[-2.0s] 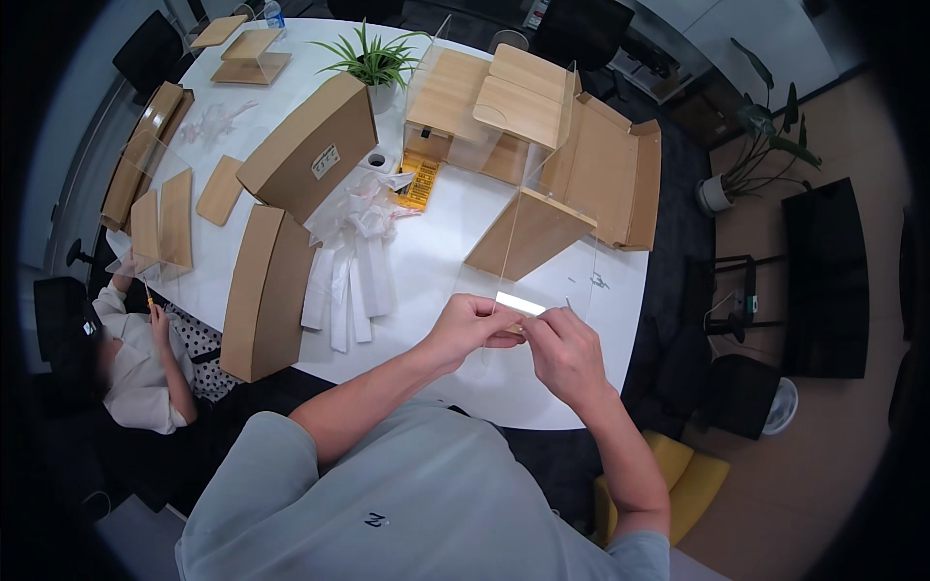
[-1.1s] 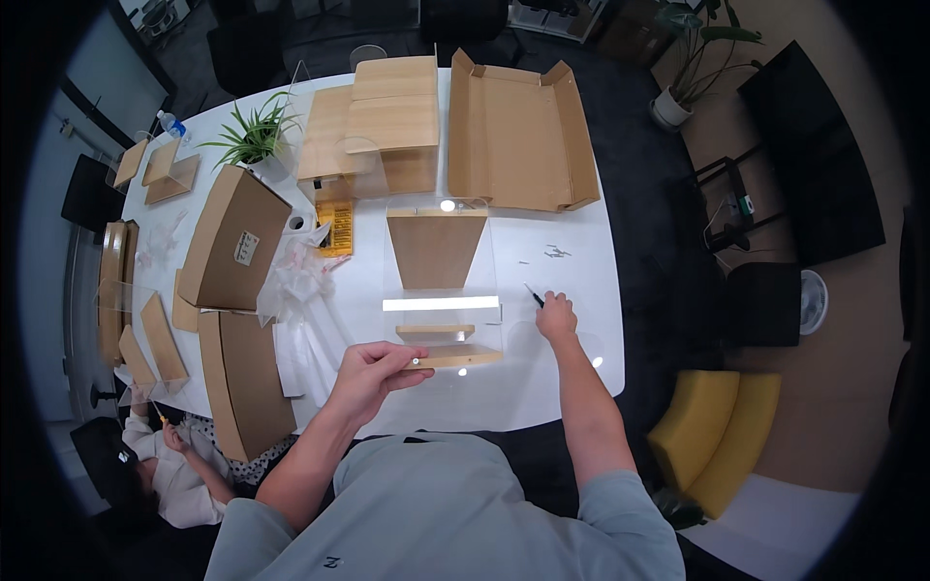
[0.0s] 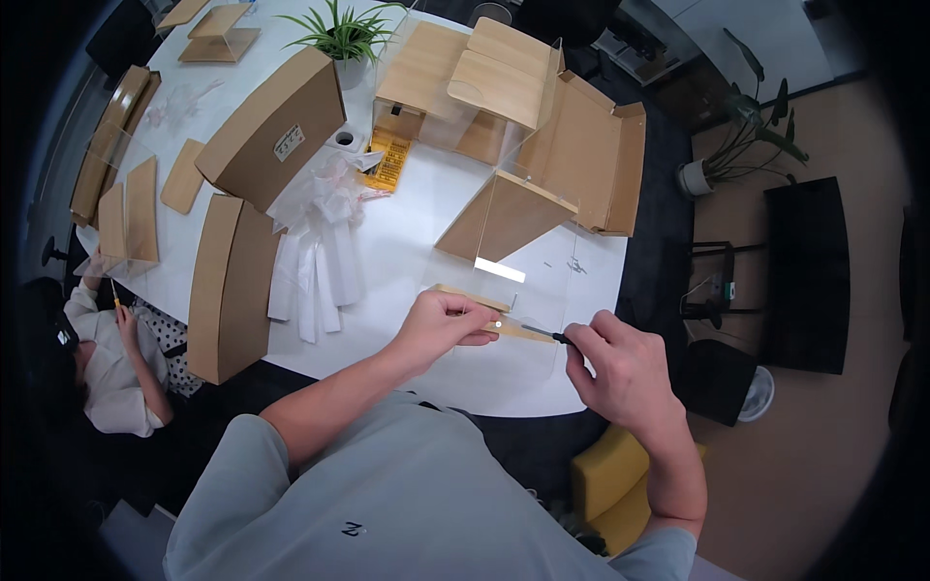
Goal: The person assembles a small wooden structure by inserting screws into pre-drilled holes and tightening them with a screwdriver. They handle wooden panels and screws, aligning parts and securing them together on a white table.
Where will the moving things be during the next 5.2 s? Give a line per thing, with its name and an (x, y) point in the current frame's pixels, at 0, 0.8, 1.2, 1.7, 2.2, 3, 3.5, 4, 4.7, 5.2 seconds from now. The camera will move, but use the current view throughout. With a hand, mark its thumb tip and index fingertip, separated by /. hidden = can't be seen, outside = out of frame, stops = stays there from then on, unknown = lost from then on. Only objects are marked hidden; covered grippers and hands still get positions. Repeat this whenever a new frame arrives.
black-handled screwdriver: (557, 337) (513, 340) (509, 339) (508, 339) (506, 339) (518, 340) (510, 333) (523, 336) stops
wood and clear acrylic shelf assembly: (497, 250) (472, 256) stops
right hand: (577, 348)/(579, 339) (537, 355)/(530, 340) (533, 352)/(534, 346) (535, 354)/(536, 348) (538, 363)/(531, 350) (548, 353)/(536, 343) (542, 348)/(543, 343) (535, 339)/(544, 341) (532, 344)/(541, 343) (541, 342)/(541, 340)

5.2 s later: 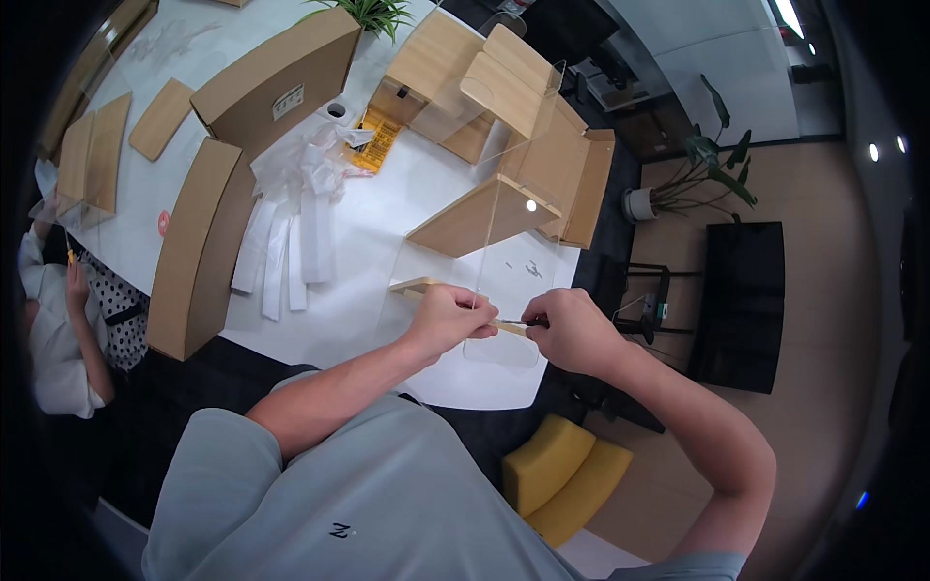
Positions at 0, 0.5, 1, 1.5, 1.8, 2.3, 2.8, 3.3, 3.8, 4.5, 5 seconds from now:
black-handled screwdriver: (523, 322) (514, 322) (512, 319) (515, 318) (519, 325) (510, 321) (505, 319) (518, 322) (574, 322) (497, 274) (499, 260)
small wooden panel: (503, 327) (500, 324) (501, 320) (500, 321) (500, 323) (499, 321) (496, 319) (497, 321) (488, 324) (447, 319) (445, 318)
left hand: (496, 310)/(493, 318) (495, 307)/(493, 314) (495, 304)/(493, 314) (493, 306)/(492, 313) (494, 309)/(492, 315) (494, 307)/(491, 314) (492, 307)/(490, 314) (491, 307)/(489, 313) (476, 306)/(474, 311) (417, 308)/(419, 310) (414, 311)/(418, 314)
right hand: (538, 330)/(537, 329) (538, 337)/(537, 331) (540, 339)/(540, 333) (535, 330)/(535, 322) (531, 333)/(534, 332) (537, 341)/(535, 333) (534, 338)/(532, 332) (530, 331)/(529, 329) (557, 326)/(563, 331) (493, 281)/(497, 277) (500, 270)/(500, 268)

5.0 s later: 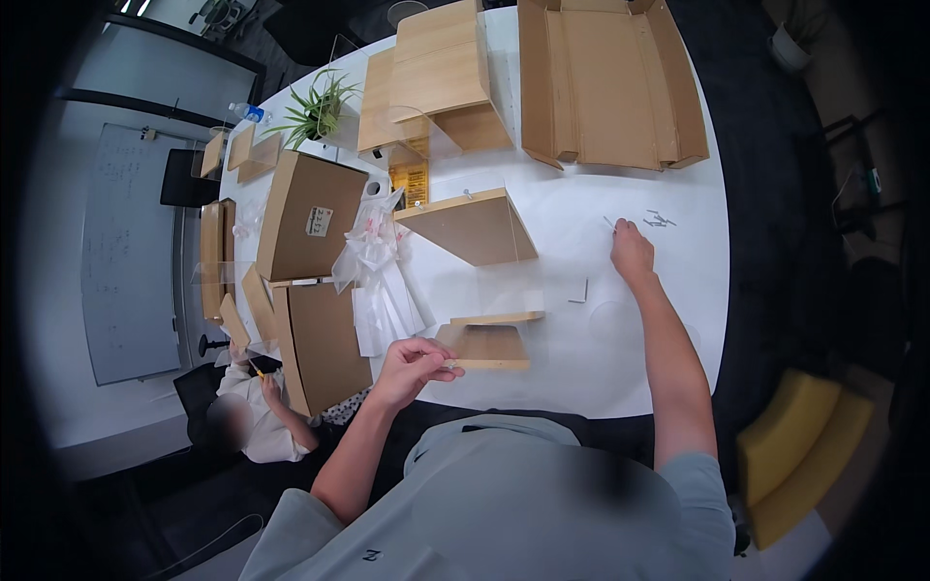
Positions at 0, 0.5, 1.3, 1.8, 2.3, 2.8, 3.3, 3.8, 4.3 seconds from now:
black-handled screwdriver: (612, 227) (557, 349) (558, 346) (555, 345) (556, 359) (555, 363) (558, 357) (556, 355) (551, 361)
left hand: (437, 356)/(442, 358) (438, 344)/(443, 346) (438, 347)/(446, 342) (431, 339)/(450, 337) (436, 339)/(453, 332) (435, 346)/(448, 326) (441, 350)/(450, 337) (440, 347)/(450, 341) (442, 344)/(458, 348)
right hand: (618, 239)/(619, 235) (544, 352)/(544, 343) (528, 351)/(535, 339) (524, 349)/(532, 337) (526, 358)/(533, 346) stops

